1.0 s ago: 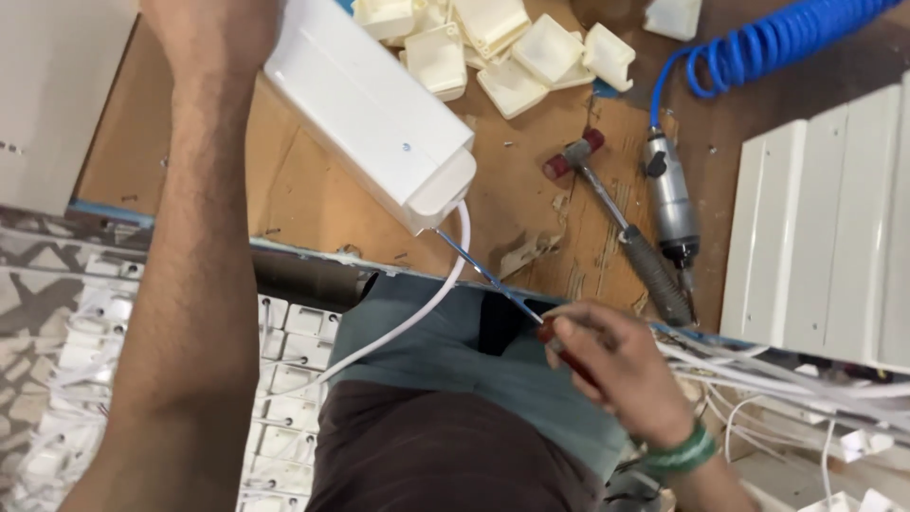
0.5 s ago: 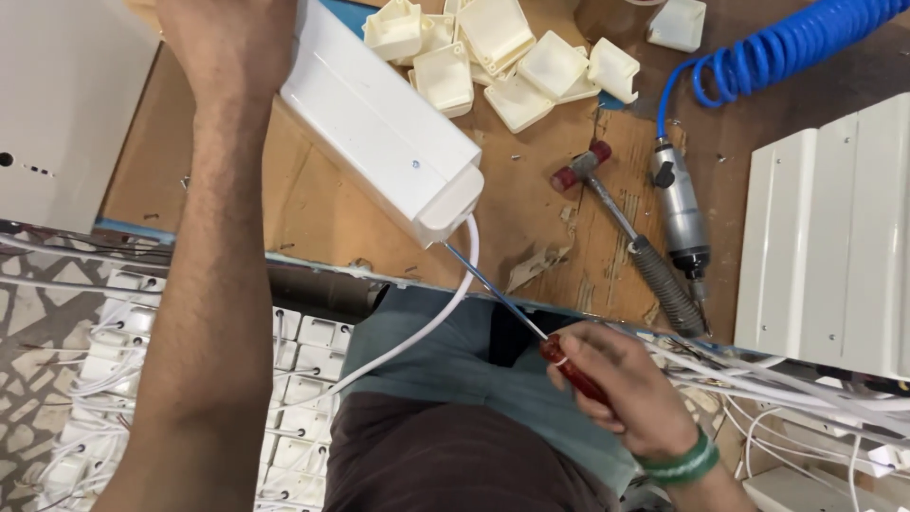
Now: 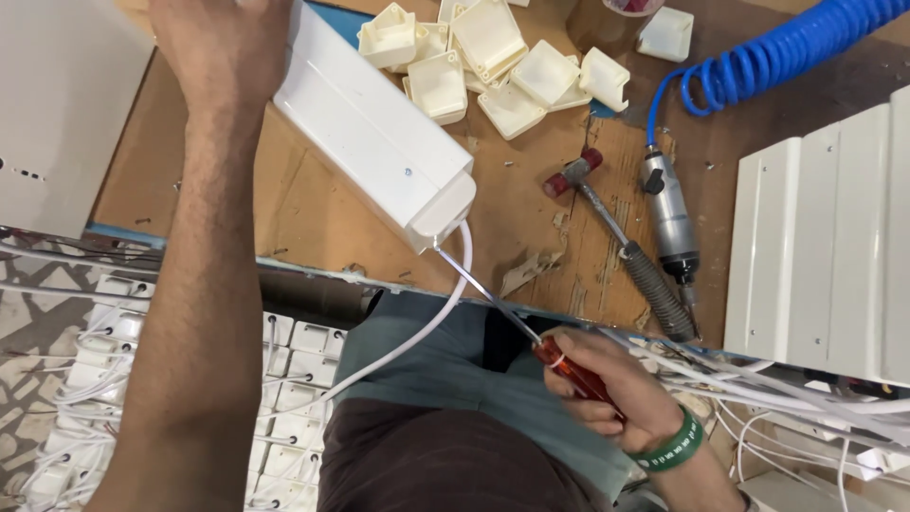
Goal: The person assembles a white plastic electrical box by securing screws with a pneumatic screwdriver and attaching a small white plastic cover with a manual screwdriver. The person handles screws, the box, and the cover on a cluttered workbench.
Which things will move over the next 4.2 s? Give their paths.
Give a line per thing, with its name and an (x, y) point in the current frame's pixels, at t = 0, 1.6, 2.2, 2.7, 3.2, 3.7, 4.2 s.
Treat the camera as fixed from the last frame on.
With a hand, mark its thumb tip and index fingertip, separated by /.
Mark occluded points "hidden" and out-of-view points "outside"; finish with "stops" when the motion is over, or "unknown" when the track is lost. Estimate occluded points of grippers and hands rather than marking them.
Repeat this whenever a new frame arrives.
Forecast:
red-handled screwdriver: (537, 341) (530, 353) (540, 342) (531, 345) (587, 325) (577, 313) (577, 307)
right hand: (568, 348)/(556, 340) (553, 359)/(544, 348) (538, 372)/(552, 331) (534, 373)/(548, 333) (588, 361)/(601, 329) (577, 340)/(598, 301) (582, 331)/(598, 292)

